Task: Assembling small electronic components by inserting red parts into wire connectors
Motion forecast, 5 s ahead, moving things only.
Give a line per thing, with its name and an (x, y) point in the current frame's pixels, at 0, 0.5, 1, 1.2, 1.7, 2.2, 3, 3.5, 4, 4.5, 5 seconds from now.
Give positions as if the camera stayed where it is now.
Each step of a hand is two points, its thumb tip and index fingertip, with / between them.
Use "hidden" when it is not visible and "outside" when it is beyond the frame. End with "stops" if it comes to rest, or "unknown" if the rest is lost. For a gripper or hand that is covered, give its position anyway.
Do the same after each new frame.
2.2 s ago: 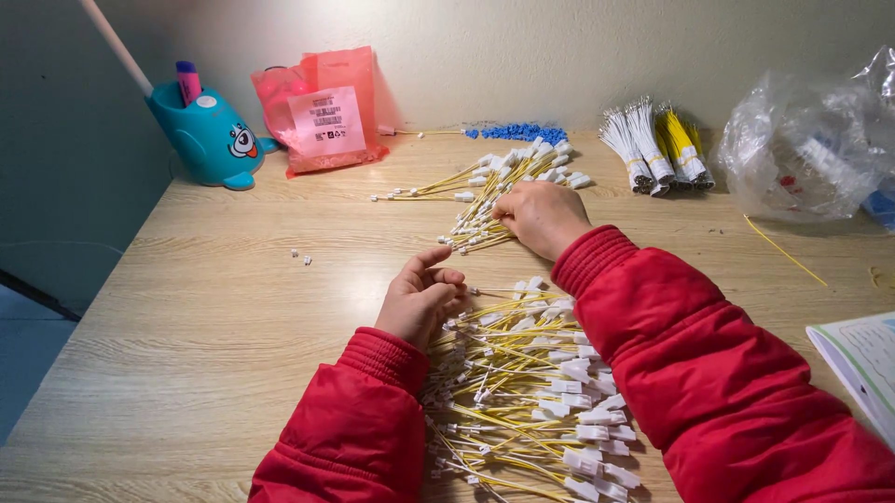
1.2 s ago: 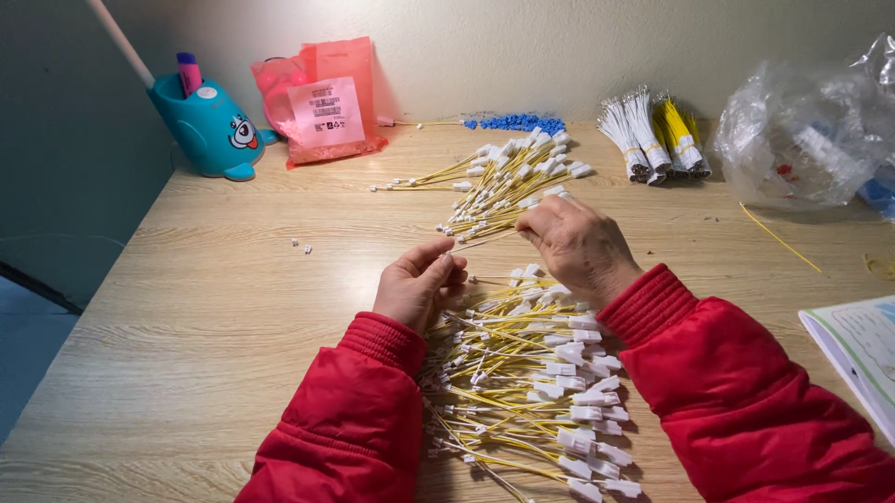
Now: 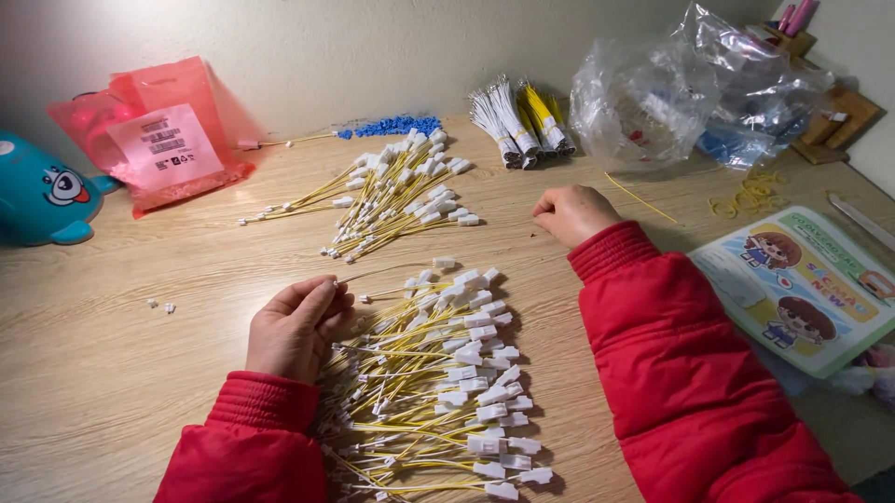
tiny red insert: (533, 233) (528, 231) (414, 238) (363, 263) (343, 280) (340, 281) hidden hidden hidden hidden hidden
left hand: (332, 286)/(332, 281) (337, 287)/(337, 281) (343, 286)/(343, 280) (345, 286)/(342, 275) (353, 287)/(354, 280) (347, 287)/(353, 283) (348, 286)/(352, 284) (349, 287)/(352, 283) stops
right hand: (539, 218)/(537, 217) (531, 227)/(530, 227) (415, 248)/(413, 239) (368, 266)/(363, 264) (345, 277)/(341, 276) (337, 285)/(342, 281) (337, 290)/(332, 290) (336, 289)/(335, 296) (337, 289)/(331, 294) stops

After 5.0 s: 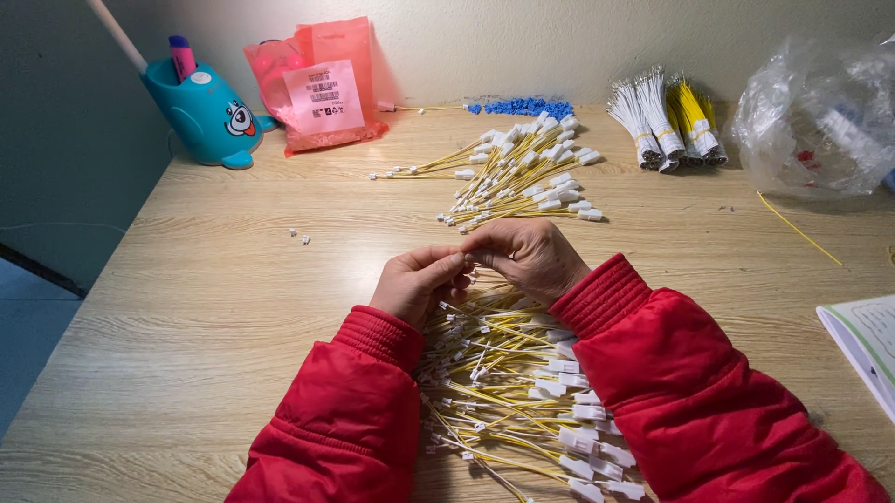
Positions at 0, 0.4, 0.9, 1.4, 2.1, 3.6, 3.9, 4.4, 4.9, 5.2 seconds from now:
left hand: (465, 260)/(465, 254) (452, 250)/(448, 234) (453, 249)/(459, 252) (458, 253)/(462, 256) (463, 253)/(466, 254) (469, 262)/(474, 249) (448, 271)/(457, 266) (447, 272)/(456, 266) (446, 287)/(452, 281) (463, 277)/(470, 272)
right hand: (463, 252)/(456, 251) (467, 257)/(464, 250) (467, 255)/(463, 251) (461, 257)/(459, 257) (474, 258)/(471, 254) (533, 265)/(534, 267) (581, 238)/(577, 237) (847, 134)/(821, 131) (800, 148)/(799, 162) (799, 156)/(815, 163)

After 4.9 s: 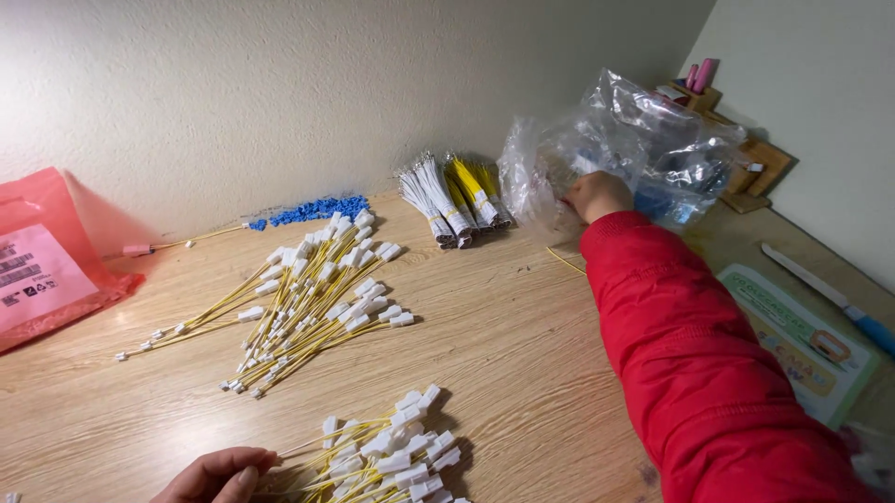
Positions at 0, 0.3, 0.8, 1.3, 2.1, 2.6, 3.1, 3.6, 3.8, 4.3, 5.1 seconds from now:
pinch of small red parts: hidden hidden (582, 158) (491, 312) (507, 341) stops
pinch of small red parts: hidden hidden hidden hidden hidden hidden hidden (567, 202) (583, 175) (589, 189) (502, 336)
right hand: (565, 193)/(570, 203) (570, 196)/(583, 197) (588, 158)/(595, 165) (495, 312)/(494, 308) (505, 320)/(499, 310) (600, 171)/(592, 167) (561, 196)/(569, 201) (576, 193)/(576, 197) (580, 176)/(578, 181) (580, 188)/(582, 196) (512, 314)/(511, 309)

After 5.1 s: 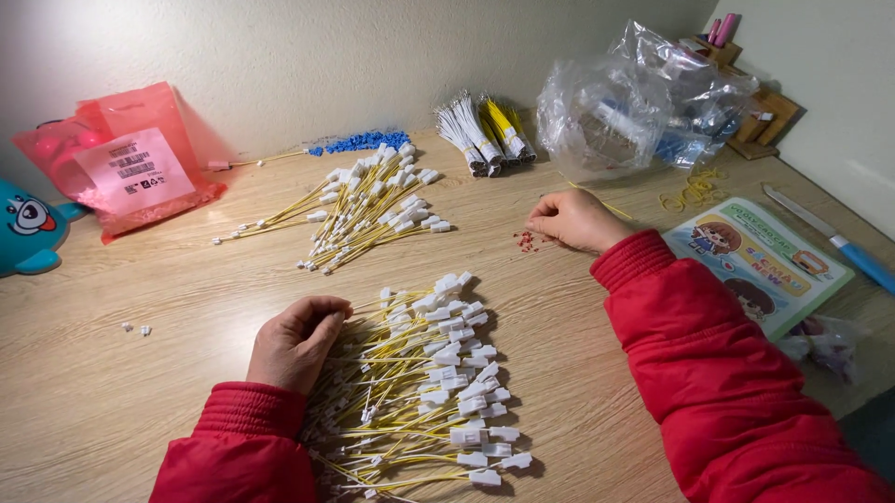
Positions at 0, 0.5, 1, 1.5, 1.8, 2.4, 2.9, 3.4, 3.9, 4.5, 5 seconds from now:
yellow wire with white connectors: hidden hidden hidden hidden (378, 236) (382, 276) (390, 280) (375, 298) (387, 297) (399, 294) (401, 287)
tiny red insert: hidden hidden hidden hidden hidden hidden hidden hidden (544, 233) (436, 254) (333, 289)
left hand: (340, 314)/(347, 302) (342, 315)/(348, 302) (344, 311)/(349, 299) (344, 311)/(349, 299) (344, 309)/(348, 294) (332, 293)/(324, 274) (329, 293)/(330, 286) (325, 300)/(326, 298) (328, 299)/(330, 300) (335, 297)/(336, 295) (326, 293)/(329, 293)
right hand: (532, 225)/(531, 223) (501, 225)/(497, 221) (437, 234)/(435, 222) (397, 228)/(392, 219) (393, 220)/(394, 215) (425, 267)/(420, 268) (426, 277)/(420, 277) (526, 222)/(518, 217) (544, 236)/(546, 233) (435, 265)/(438, 254) (336, 289)/(332, 284)

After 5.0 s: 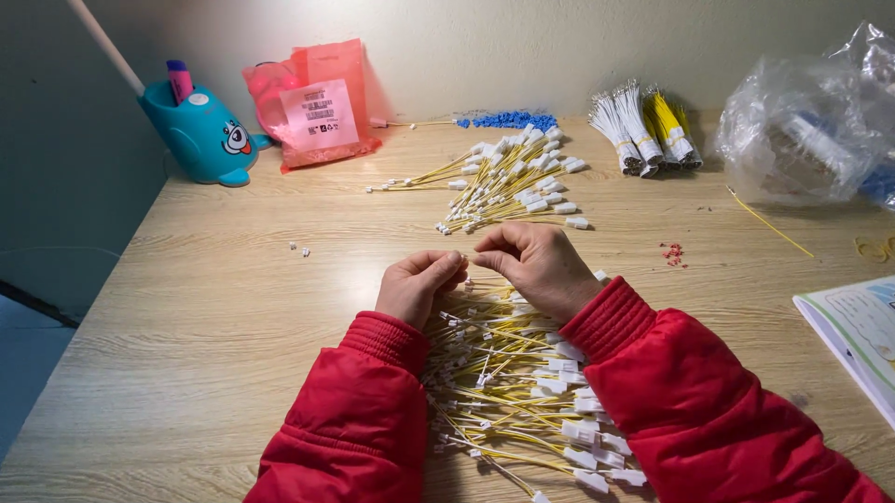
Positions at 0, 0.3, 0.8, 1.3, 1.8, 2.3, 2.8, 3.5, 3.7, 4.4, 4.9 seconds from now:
yellow wire with white connectors: hidden hidden hidden hidden hidden hidden hidden hidden (501, 210) (493, 214) (514, 246)
left hand: (461, 256)/(461, 257) (461, 253)/(462, 255) (465, 255)/(466, 258) (462, 255)/(464, 258) (464, 256)/(466, 259) (464, 256)/(466, 259) (467, 256)/(470, 257) (468, 260)/(472, 268) (465, 260)/(471, 267) (457, 254)/(452, 238) (459, 259)/(458, 247)
right hand: (477, 254)/(475, 249) (464, 258)/(468, 252) (466, 262)/(473, 255) (468, 261)/(469, 257) (473, 263)/(473, 259) (469, 265)/(469, 259) (478, 263)/(473, 258) (539, 203)/(531, 202) (518, 204)/(513, 201) (516, 197)/(521, 195) (525, 244)/(527, 243)

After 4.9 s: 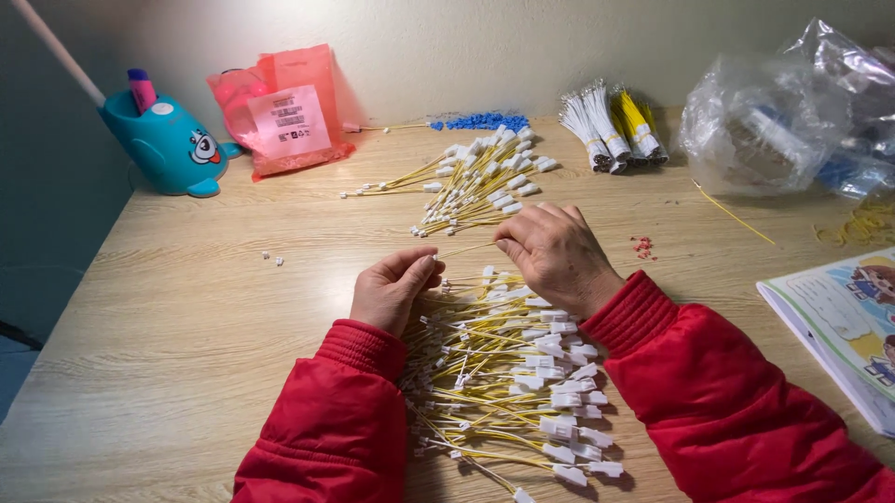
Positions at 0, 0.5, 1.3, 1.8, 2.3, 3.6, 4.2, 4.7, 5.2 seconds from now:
yellow wire with white connectors: (487, 245) (484, 257) (485, 255) (487, 253) (507, 263) stops
tiny red insert: hidden hidden (653, 246) (519, 240) (444, 254) (441, 261) stops
left hand: (434, 259)/(433, 248) (426, 262)/(428, 259) (431, 263)/(430, 259) (437, 259)/(438, 256) (436, 260)/(436, 260) (436, 263)/(437, 262) stops
right hand: (496, 241)/(498, 240) (588, 218)/(586, 210) (651, 249)/(656, 248) (528, 241)/(518, 240) (448, 253)/(443, 252) (439, 264)/(442, 262) (440, 262)/(441, 264) (439, 264)/(441, 266) (446, 265)/(441, 264)

